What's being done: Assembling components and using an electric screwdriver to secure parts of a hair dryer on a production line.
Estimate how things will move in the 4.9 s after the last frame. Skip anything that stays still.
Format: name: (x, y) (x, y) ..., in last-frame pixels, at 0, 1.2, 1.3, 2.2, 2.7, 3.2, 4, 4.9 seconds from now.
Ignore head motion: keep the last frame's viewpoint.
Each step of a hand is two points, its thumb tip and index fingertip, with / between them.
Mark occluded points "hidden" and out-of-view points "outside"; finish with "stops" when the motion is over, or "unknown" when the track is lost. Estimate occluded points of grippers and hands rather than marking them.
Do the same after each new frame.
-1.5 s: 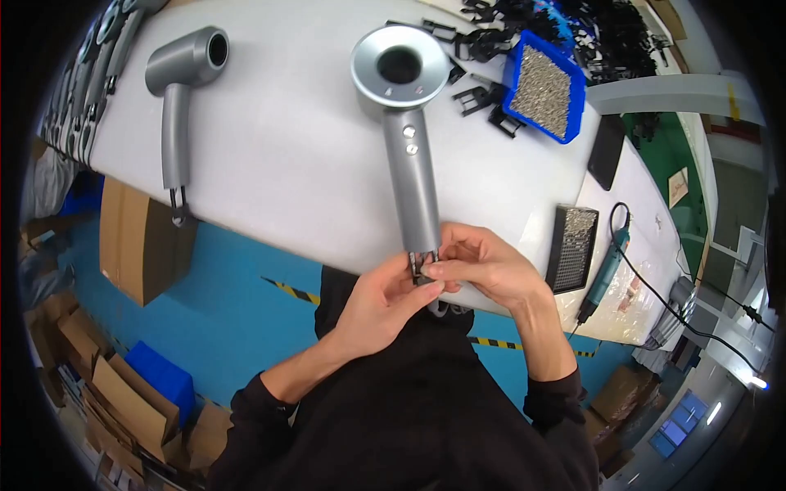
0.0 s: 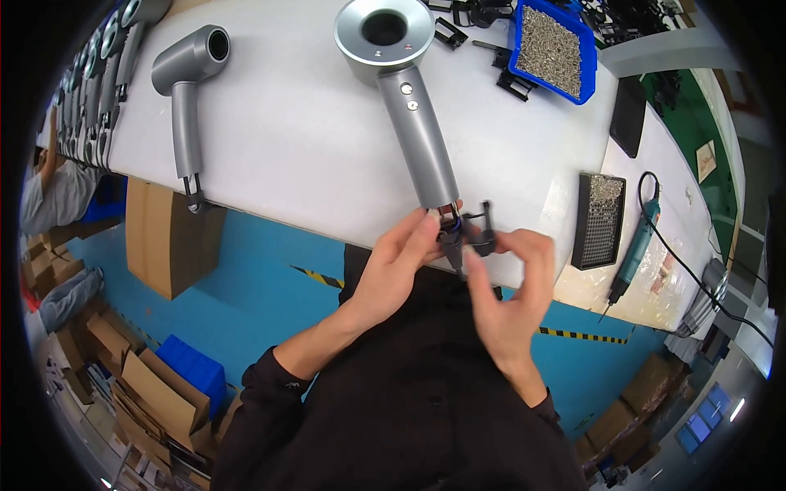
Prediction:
silver hair dryer: (407, 101) (415, 99) (415, 98) (347, 123) (394, 113) (411, 101) (448, 108) (452, 107)
black plastic clip cover: (481, 230) (447, 217) (443, 216) (415, 253) (443, 235) (462, 218) (481, 232) (484, 225)
left hand: (425, 214)/(457, 204) (460, 217)/(461, 220) (458, 213)/(460, 220) (410, 221)/(435, 233) (419, 226)/(456, 215) (443, 214)/(470, 210) (472, 225)/(493, 228) (475, 225)/(483, 230)
right hand: (470, 255)/(501, 234) (450, 246)/(462, 227) (446, 244)/(460, 220) (402, 267)/(423, 235) (434, 254)/(433, 243) (466, 230)/(458, 232) (569, 44)/(566, 39) (490, 248)/(499, 236)

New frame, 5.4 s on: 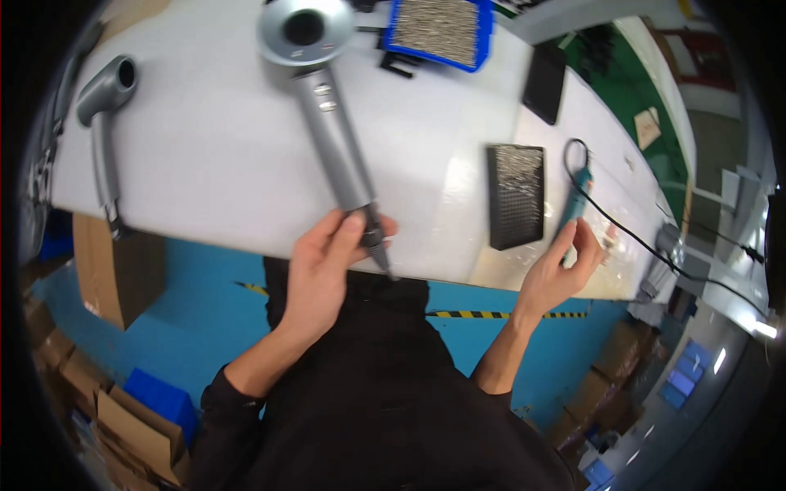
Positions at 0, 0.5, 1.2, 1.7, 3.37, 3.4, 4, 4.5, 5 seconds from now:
silver hair dryer: (321, 98) (338, 105) (349, 106) (357, 105) (298, 123) (290, 126) (286, 202) (313, 223) (326, 230)
teal electric screwdriver: (572, 211) (611, 258) (409, 336) (391, 300) (647, 288) (643, 288) (644, 256) (636, 343) (614, 368)
black plastic clip cover: (371, 223) (384, 222) (389, 225) (391, 225) (360, 230) (361, 233) (375, 271) (410, 262) (431, 263)
left hand: (353, 216)/(377, 210) (370, 213)/(393, 214) (376, 218)/(398, 218) (376, 219)/(399, 219) (302, 203)/(355, 175) (306, 202)/(355, 175) (353, 249)/(361, 231) (393, 233)/(389, 228) (419, 237)/(413, 230)
right hand: (570, 227)/(580, 222) (631, 252)/(618, 233) (482, 345)/(516, 297) (465, 319)/(494, 279) (642, 291)/(645, 276) (643, 280)/(642, 273) (631, 236)/(623, 234) (654, 367)/(653, 345) (615, 384)/(628, 339)

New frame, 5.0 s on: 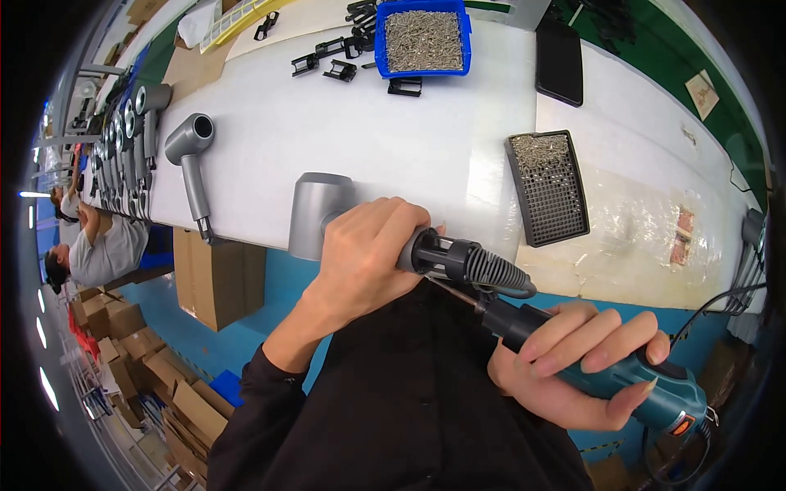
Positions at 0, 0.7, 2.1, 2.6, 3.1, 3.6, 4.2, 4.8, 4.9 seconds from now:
silver hair dryer: (344, 228) (342, 228) (325, 205) (339, 210) (337, 208) (337, 208) (338, 207) (337, 231) (337, 239)
teal electric screwdriver: (596, 366) (585, 349) (684, 251) (607, 340) (600, 333) (598, 335) (601, 340) (611, 226) (613, 239)
black plastic clip cover: (443, 257) (447, 260) (416, 254) (446, 245) (448, 245) (452, 244) (456, 244) (448, 289) (442, 303)
left hand: (435, 234)/(417, 225) (434, 232)/(417, 231) (399, 216)/(392, 212) (430, 209)/(412, 211) (426, 208)/(415, 209) unknown
right hand: (644, 403)/(662, 338) (629, 371)/(635, 316) (671, 203)/(667, 206) (664, 369)/(687, 311) (645, 353)/(670, 293) (641, 355)/(668, 295) (652, 366)/(666, 298) (590, 271)/(608, 273) (528, 310)/(551, 300)

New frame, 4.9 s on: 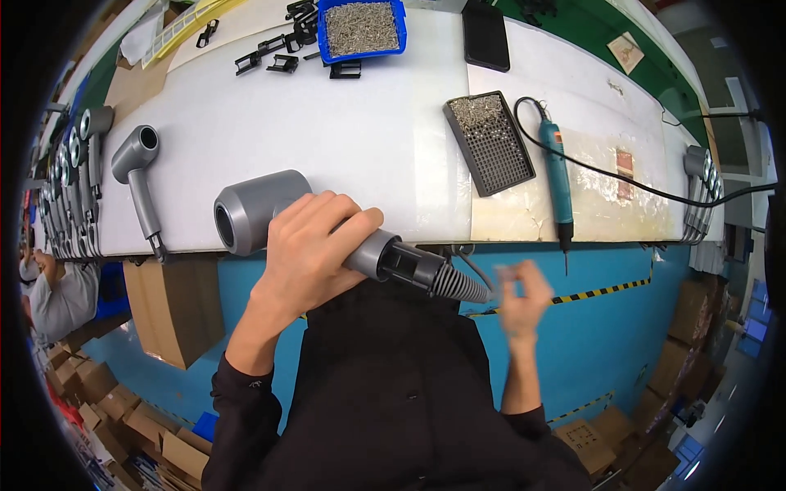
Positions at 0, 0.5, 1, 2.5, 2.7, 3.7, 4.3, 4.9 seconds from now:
silver hair dryer: (295, 221) (248, 218) (285, 224) (284, 215) (283, 217) (373, 223) (675, 264) (656, 153)
black plastic clip cover: (411, 265) (368, 241) (400, 272) hidden hidden hidden hidden hidden
gray mesh filter sleeve: hidden (498, 283) (440, 280) (397, 254) (396, 256) (475, 295) (632, 316) hidden
left hand: (367, 247)/(371, 221) (314, 230)/(322, 207) (347, 251)/(357, 235) (340, 237)/(351, 222) (344, 240)/(350, 229) (438, 264)/(457, 249) (533, 311)/(560, 298) (211, 213)/(193, 200)
right hand: (492, 269)/(511, 254) (464, 291)/(494, 264) (412, 299)/(420, 264) (395, 274)/(405, 237) (384, 277)/(399, 249) (471, 299)/(455, 285) (639, 289)/(644, 274) (647, 171)/(659, 172)

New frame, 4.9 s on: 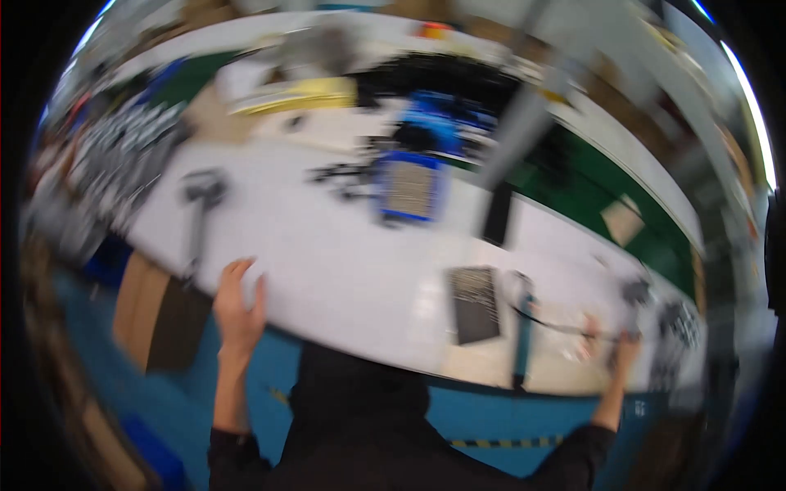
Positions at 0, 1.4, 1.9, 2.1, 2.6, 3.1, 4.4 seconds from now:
silver hair dryer: (200, 211) (118, 265) (86, 259) (172, 230) (300, 248) (297, 243) (307, 248)
left hand: (256, 277)/(249, 260) (128, 309)/(143, 275) (81, 282)/(109, 238) (179, 238)/(200, 229) (311, 257)/(310, 267) (337, 305)/(341, 293) (337, 312)/(350, 301)
right hand: (621, 329)/(634, 328) (490, 215)/(528, 221) (307, 388)/(297, 382) (370, 410)/(356, 397) (343, 353)/(346, 340) (361, 344)/(365, 331) (361, 349)/(362, 344)

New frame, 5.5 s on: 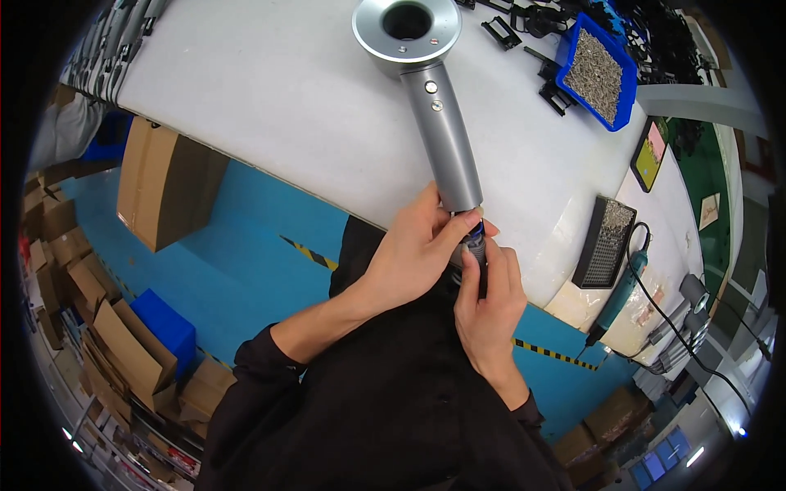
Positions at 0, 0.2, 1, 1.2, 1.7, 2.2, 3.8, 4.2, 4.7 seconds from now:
silver hair dryer: (430, 96) (433, 91) (436, 83) (441, 78) (440, 79) (414, 81) (409, 80) (406, 77) (424, 82)
left hand: (471, 211)/(474, 206) (467, 211)/(468, 206) (460, 199)/(467, 199) (449, 201)/(473, 204) (452, 213)/(466, 216) (416, 196)/(430, 191) (420, 200)/(446, 199) (422, 194)/(447, 201) (436, 199)/(450, 206)
right hand: (469, 252)/(482, 237) (465, 256)/(470, 244) (454, 243)/(463, 229) (460, 244)/(468, 230) (455, 249)/(472, 225) (421, 250)/(438, 243) (430, 239)/(440, 243) (433, 236)/(444, 234) (446, 236)/(455, 223)

